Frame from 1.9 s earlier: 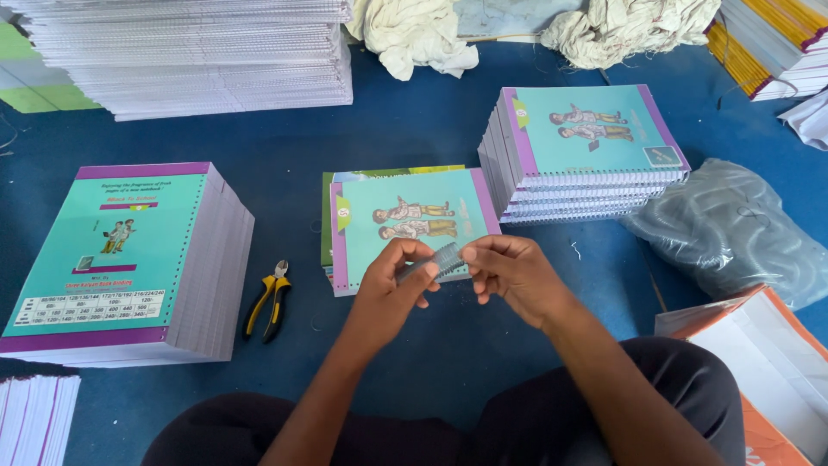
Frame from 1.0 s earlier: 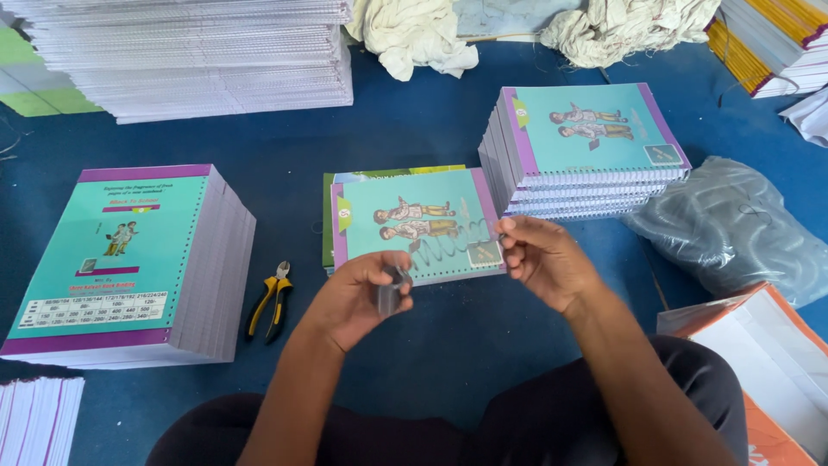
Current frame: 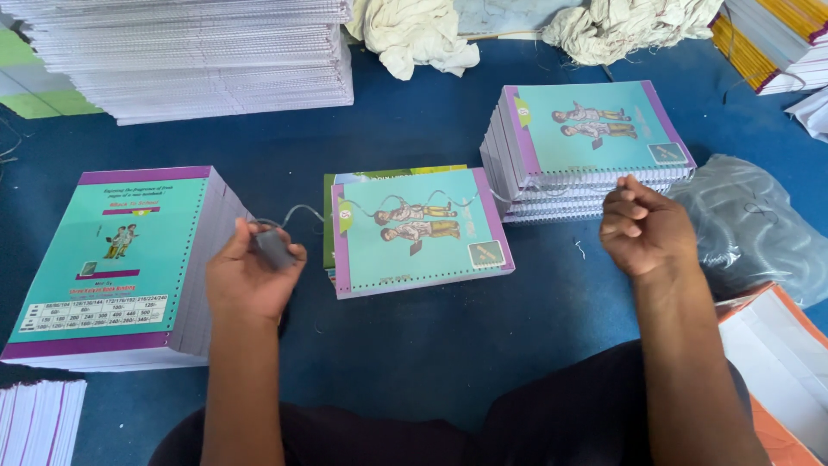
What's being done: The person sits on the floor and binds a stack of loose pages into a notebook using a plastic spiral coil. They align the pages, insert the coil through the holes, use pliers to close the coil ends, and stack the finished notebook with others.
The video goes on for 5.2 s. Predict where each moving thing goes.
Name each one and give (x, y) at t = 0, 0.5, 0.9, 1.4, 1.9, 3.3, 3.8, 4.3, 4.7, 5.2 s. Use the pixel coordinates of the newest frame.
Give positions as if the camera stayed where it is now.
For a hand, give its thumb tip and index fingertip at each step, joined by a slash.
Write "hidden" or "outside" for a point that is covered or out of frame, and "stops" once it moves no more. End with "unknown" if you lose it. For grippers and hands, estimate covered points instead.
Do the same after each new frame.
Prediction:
clear plastic spiral coil: (433, 194) (433, 200) (441, 195) (448, 240) (448, 245) (458, 247) (459, 256) (450, 259) (438, 230) (422, 198)
left hand: (235, 220)/(249, 228) (195, 234)/(207, 237) (249, 220)/(267, 226) (421, 257)/(428, 258) (426, 261)/(437, 255) (447, 268)/(449, 255) (432, 266)/(425, 261) (406, 272)/(416, 275) (348, 245)/(359, 248) (251, 218)/(264, 225)
right hand: (632, 179)/(627, 184) (663, 182)/(659, 182) (634, 179)/(629, 184) (538, 205)/(532, 215) (519, 219)/(514, 221) (472, 253)/(463, 250) (506, 227)/(499, 229) (516, 221)/(506, 225) (529, 211)/(521, 216) (594, 185)/(583, 189)

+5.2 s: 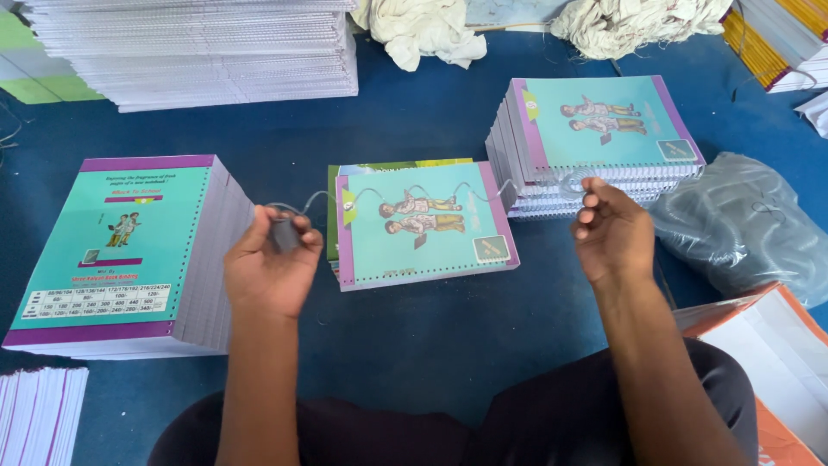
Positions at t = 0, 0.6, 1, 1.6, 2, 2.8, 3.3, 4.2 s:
clear plastic spiral coil: (427, 192) (427, 197) (435, 196) (455, 237) (467, 233) (465, 232) (467, 234) (460, 241)
left hand: (254, 208)/(268, 216) (198, 215)/(213, 221) (266, 208)/(281, 217) (422, 249)/(427, 257) (440, 259)/(447, 261) (451, 270)/(452, 256) (461, 280)/(453, 256) (412, 249)/(414, 253)
right hand: (600, 181)/(589, 185) (636, 178)/(631, 180) (600, 184)/(590, 186) (518, 217)/(509, 214) (496, 232)/(495, 231) (467, 259)/(466, 242) (469, 253)/(462, 253) (532, 211)/(522, 217)

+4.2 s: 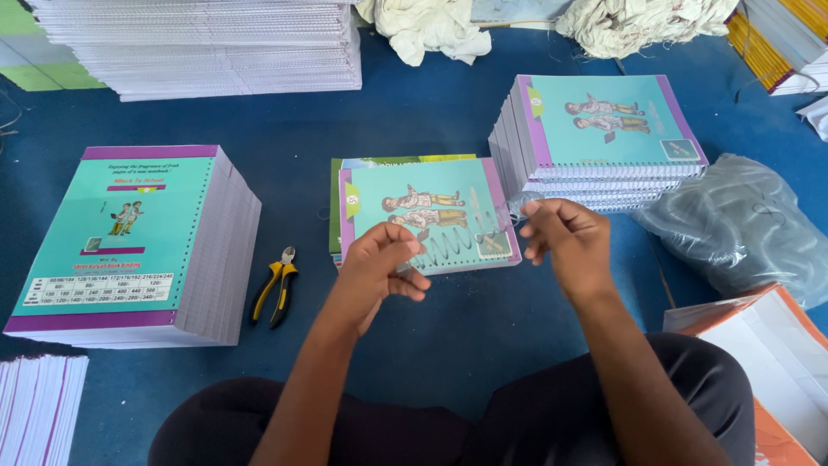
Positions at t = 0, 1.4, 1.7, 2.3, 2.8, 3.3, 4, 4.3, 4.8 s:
clear plastic spiral coil: (462, 237) (435, 196) (430, 202) (440, 194) (469, 218) (476, 228) (480, 227) (485, 231) (492, 236)
left hand: (414, 244)/(415, 248) (149, 230)/(154, 227) (131, 251)/(132, 243) (221, 213)/(230, 215) (388, 229)/(401, 238) (436, 256)/(449, 255) (453, 261)/(459, 255) (462, 271)/(464, 257) (460, 279)/(446, 255)
right hand: (534, 208)/(524, 214) (666, 182)/(662, 187) (691, 185)/(685, 191) (625, 183)/(618, 190) (544, 204)/(534, 208) (511, 225)/(508, 223) (471, 256)/(464, 250) (471, 257)/(468, 242) (463, 265)/(458, 250)

